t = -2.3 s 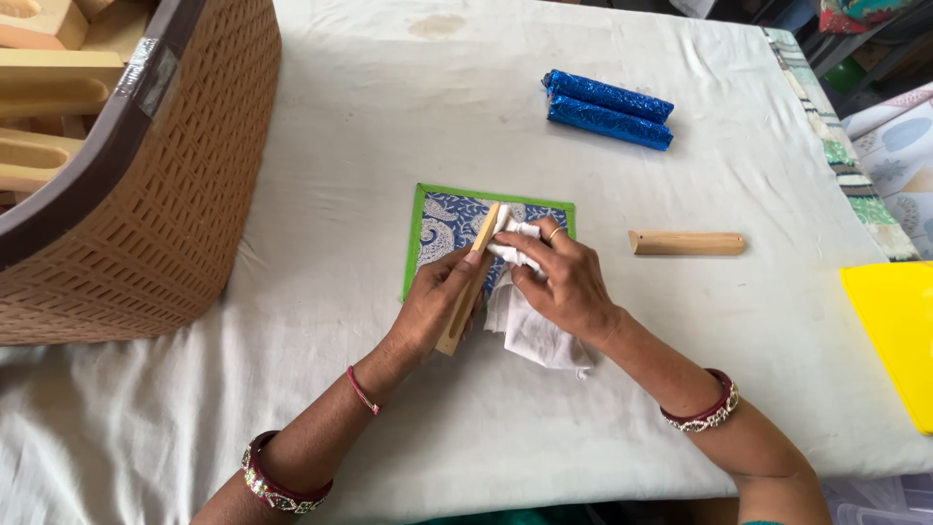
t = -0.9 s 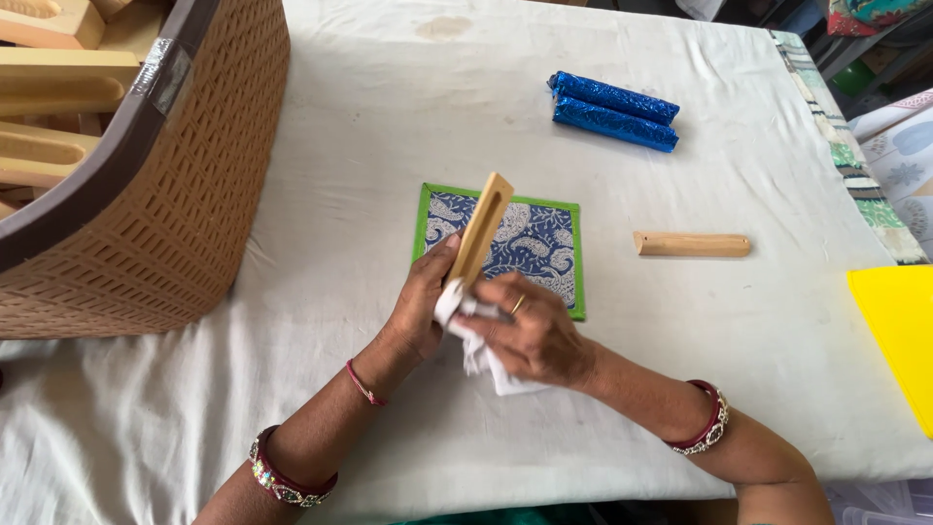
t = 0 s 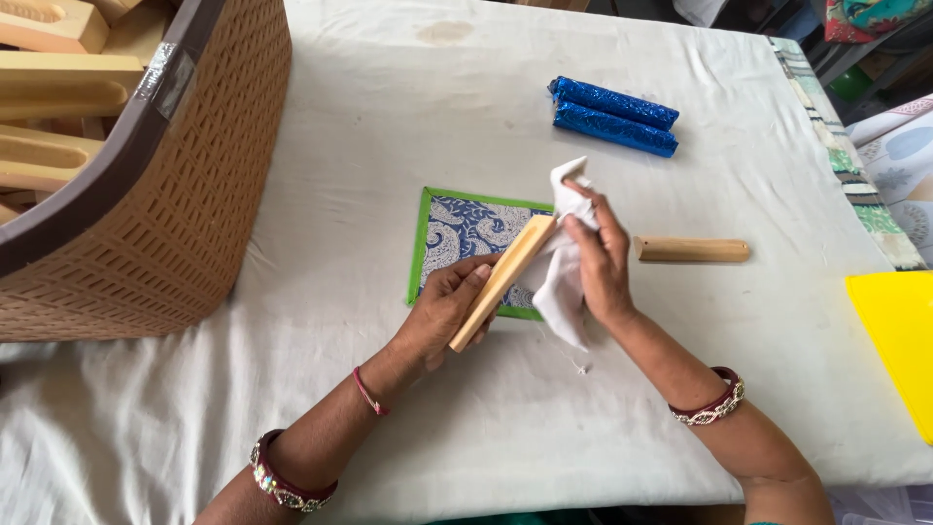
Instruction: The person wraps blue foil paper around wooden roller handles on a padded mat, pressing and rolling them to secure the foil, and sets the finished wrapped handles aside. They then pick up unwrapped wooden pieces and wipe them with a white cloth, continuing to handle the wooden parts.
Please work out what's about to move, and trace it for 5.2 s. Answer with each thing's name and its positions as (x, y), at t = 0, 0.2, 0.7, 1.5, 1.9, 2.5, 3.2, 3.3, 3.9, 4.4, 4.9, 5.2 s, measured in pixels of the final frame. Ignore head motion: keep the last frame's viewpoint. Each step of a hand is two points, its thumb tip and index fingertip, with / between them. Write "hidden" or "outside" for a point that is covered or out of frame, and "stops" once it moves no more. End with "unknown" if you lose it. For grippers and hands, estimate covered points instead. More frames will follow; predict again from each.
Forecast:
grooved wooden handle: (503, 281) (489, 295) (482, 251) (452, 233) (474, 239) (482, 253) (505, 284) (505, 285) (443, 220) (392, 200) (405, 203) (384, 237)
grooved wooden handle: (692, 251) (692, 251) (692, 251) (692, 251) (692, 251) (692, 251) (692, 251) (692, 251) (692, 251) (692, 251) (651, 242) (629, 229)
white cloth: (566, 260) (543, 279) (468, 305) (494, 304) (497, 303) (504, 273) (552, 245) (553, 271) (473, 370) (642, 275) (685, 280) (669, 275)
left hand: (487, 266)/(506, 265) (486, 266)/(506, 271) (436, 237)/(476, 269) (423, 233)/(461, 257) (422, 235)/(487, 252) (453, 248)/(496, 277) (498, 285)/(497, 286) (510, 290)/(506, 290) (445, 239)/(439, 245) (387, 233)/(384, 206) (436, 248)/(431, 212) (481, 284)/(477, 253)
right hand: (569, 225)/(564, 188) (523, 255)/(531, 205) (470, 332)/(460, 315) (458, 360)/(452, 354) (460, 352)/(453, 346) (491, 300)/(482, 290) (547, 234)/(529, 215) (557, 226)/(533, 218) (450, 356)/(449, 290) (610, 226)/(613, 194) (671, 257)/(649, 214) (643, 257)/(641, 215)

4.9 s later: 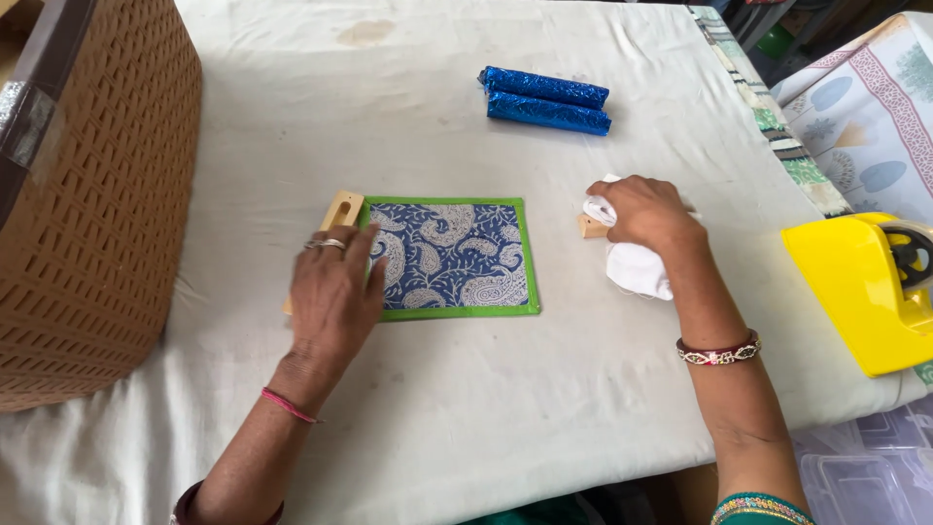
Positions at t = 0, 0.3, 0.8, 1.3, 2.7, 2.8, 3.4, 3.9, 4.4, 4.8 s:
grooved wooden handle: (337, 219) (317, 256) stops
grooved wooden handle: (593, 226) (569, 216) (504, 230) (413, 248) (381, 233) stops
white cloth: (634, 258) (618, 256) (469, 276) (510, 226) (518, 209) (512, 212) (464, 252) (486, 251) (487, 255) (493, 245)
left hand: (377, 261)/(366, 225) (429, 292)/(422, 259) (449, 303)/(433, 239) (400, 265)/(402, 258) (409, 277)/(377, 235) (415, 274)/(369, 219) (436, 262)/(432, 242) (430, 273)/(432, 242) (431, 283)/(431, 245) (445, 273)/(435, 239)
right hand: (618, 237)/(592, 196) (592, 241)/(585, 199) (483, 311)/(454, 280) (482, 256)/(467, 197) (534, 190)/(506, 152) (534, 188)/(506, 145) (487, 206)/(491, 182) (533, 196)/(526, 181) (493, 212)/(506, 173) (515, 190)/(506, 176)

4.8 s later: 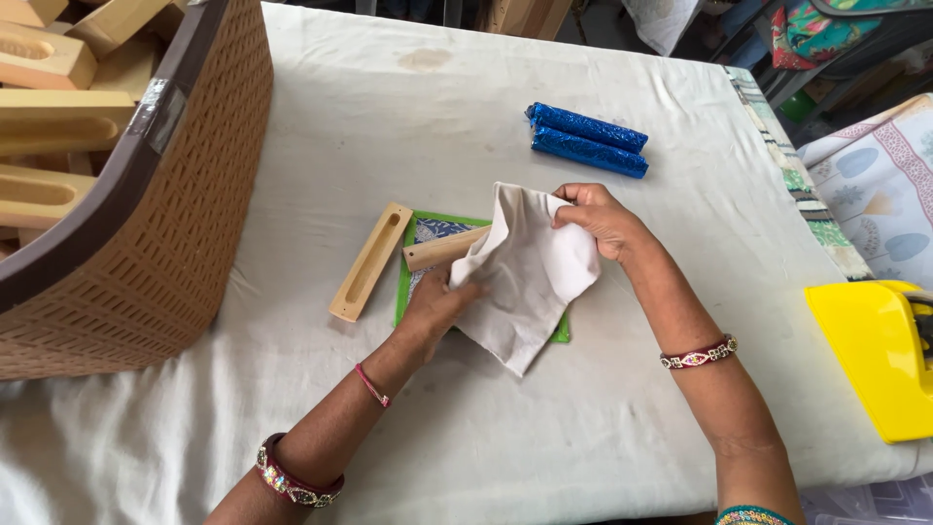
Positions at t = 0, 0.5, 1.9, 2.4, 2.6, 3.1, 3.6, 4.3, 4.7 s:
white cloth: (526, 271) (537, 277) (531, 275) (505, 270) (502, 296) (503, 282) (521, 276) (521, 293) (537, 316)
left hand: (480, 292)/(472, 259) (520, 291)/(486, 236) (467, 263)/(480, 238) (473, 278)/(478, 256) (458, 282)/(474, 267) (492, 286)/(478, 244) (470, 260)/(460, 236) (520, 315)/(511, 283) (519, 327)/(523, 267)
right hand: (552, 222)/(543, 208) (552, 239)/(534, 196) (544, 256)/(534, 245) (537, 283)/(528, 248) (548, 280)/(539, 281) (571, 272)/(545, 273) (547, 244)/(524, 255) (535, 252)/(517, 269) (531, 259)/(513, 272)

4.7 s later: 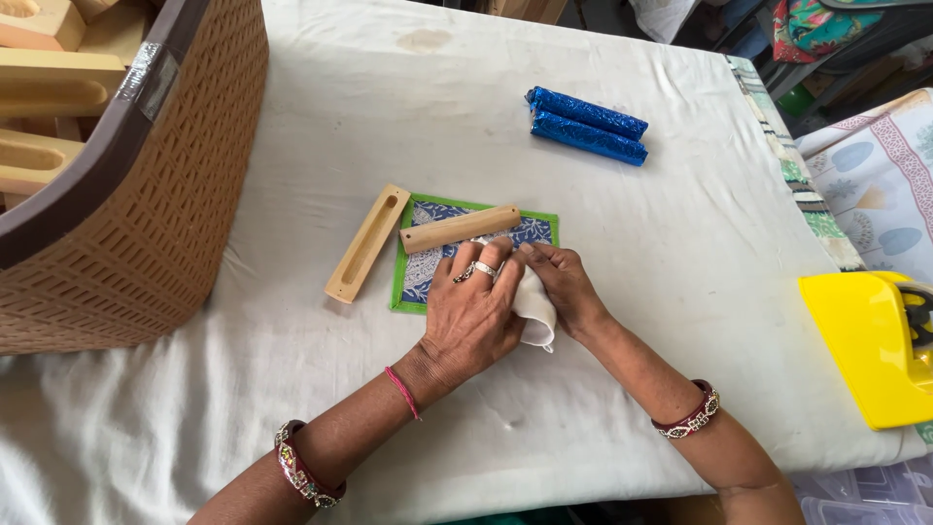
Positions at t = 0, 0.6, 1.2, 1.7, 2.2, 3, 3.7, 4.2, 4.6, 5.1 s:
white cloth: (534, 303) (518, 298) (523, 316) (503, 295) (515, 276) (483, 264) (477, 265) (497, 280) (511, 273) (497, 272)
left hand: (515, 314)/(519, 253) (472, 304)/(463, 304) (522, 329)/(493, 234) (494, 297)/(485, 266) (491, 276)/(481, 259) (475, 270)/(472, 265) (462, 254)/(469, 261) (468, 263)/(472, 261) (480, 266)/(481, 263) (484, 268)/(475, 249)
right hand: (527, 246)/(509, 259) (533, 239)/(520, 260) (527, 271)/(524, 275) (514, 304)/(504, 285) (515, 289)/(506, 264) (486, 311)/(493, 289) (506, 285)/(506, 297) (643, 341)/(653, 340) (667, 306)/(671, 244) (519, 266)/(508, 243)

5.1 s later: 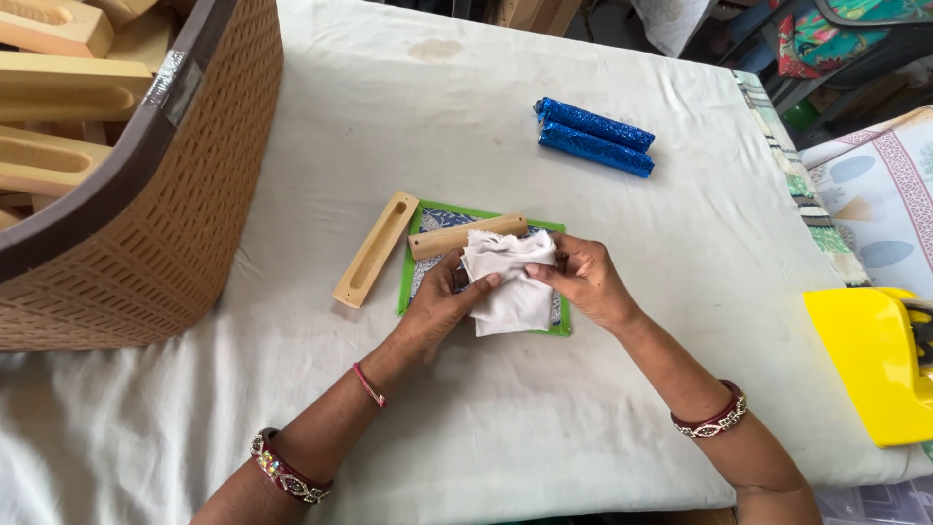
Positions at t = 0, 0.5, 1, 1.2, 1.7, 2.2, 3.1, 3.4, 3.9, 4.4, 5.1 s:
grooved wooden handle: (464, 235) (464, 235) (464, 235) (476, 231) (472, 247) (477, 244) (509, 241) (506, 238) (530, 233) (523, 231) (438, 229)
white cloth: (510, 280) (503, 292) (517, 292) (534, 264) (471, 234) (482, 234) (522, 210) (500, 228) (541, 184) (539, 179) (447, 291)
left hand: (498, 275)/(488, 256) (467, 279)/(485, 267) (502, 297)/(495, 262) (485, 276)/(466, 236) (439, 279)/(427, 240) (438, 281)/(430, 233) (478, 287)/(458, 260) (488, 274)/(484, 237) (489, 297)/(497, 231) (489, 283)/(496, 226) (408, 207)/(424, 215)
right hand: (532, 275)/(522, 251) (539, 290)/(515, 291) (521, 306)/(512, 246) (540, 281)/(529, 242) (500, 265)/(463, 240) (511, 264)/(479, 236) (546, 236)/(515, 203) (523, 256)/(492, 227) (551, 217)/(524, 196) (548, 221)/(519, 197) (484, 316)/(437, 322)

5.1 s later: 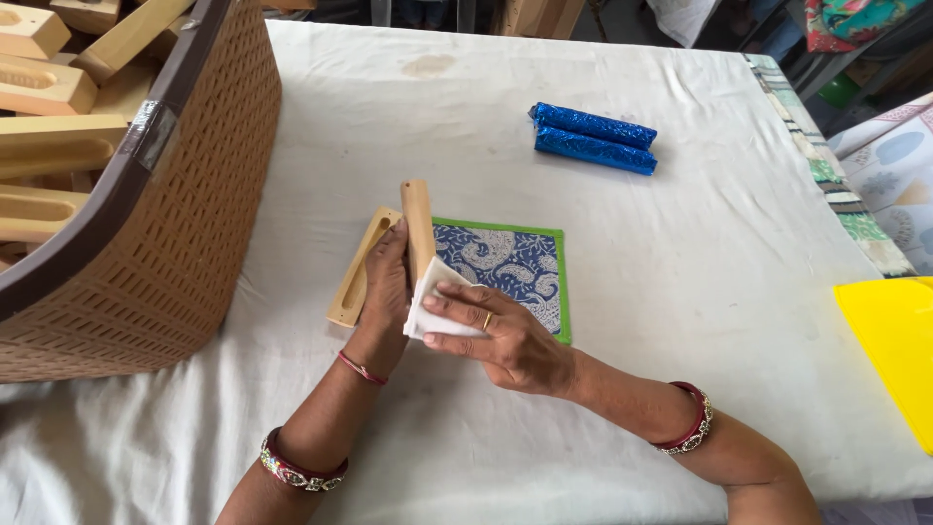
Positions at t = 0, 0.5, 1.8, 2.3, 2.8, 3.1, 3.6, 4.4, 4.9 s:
grooved wooden handle: (420, 244) (475, 282) (517, 273) (476, 248) (484, 242) (485, 244) (511, 211) (485, 244) (492, 244)
white cloth: (440, 302) (478, 245) (516, 228) (506, 217) (509, 208) (520, 221) (478, 257) (521, 233) (529, 229)
left hand: (402, 222)/(418, 228) (463, 256)/(478, 248) (559, 357)/(549, 300) (516, 300)/(462, 234) (471, 282)/(455, 252) (468, 284)/(453, 237) (470, 287)/(459, 255) (460, 284)/(456, 241) (461, 281)/(462, 238)
right hand: (479, 325)/(430, 334) (511, 271)/(469, 262) (544, 246)/(518, 213) (540, 229)/(508, 220) (532, 200)/(515, 208) (539, 203)/(521, 217) (484, 258)/(464, 249) (526, 237)/(513, 224) (536, 234)/(523, 220)

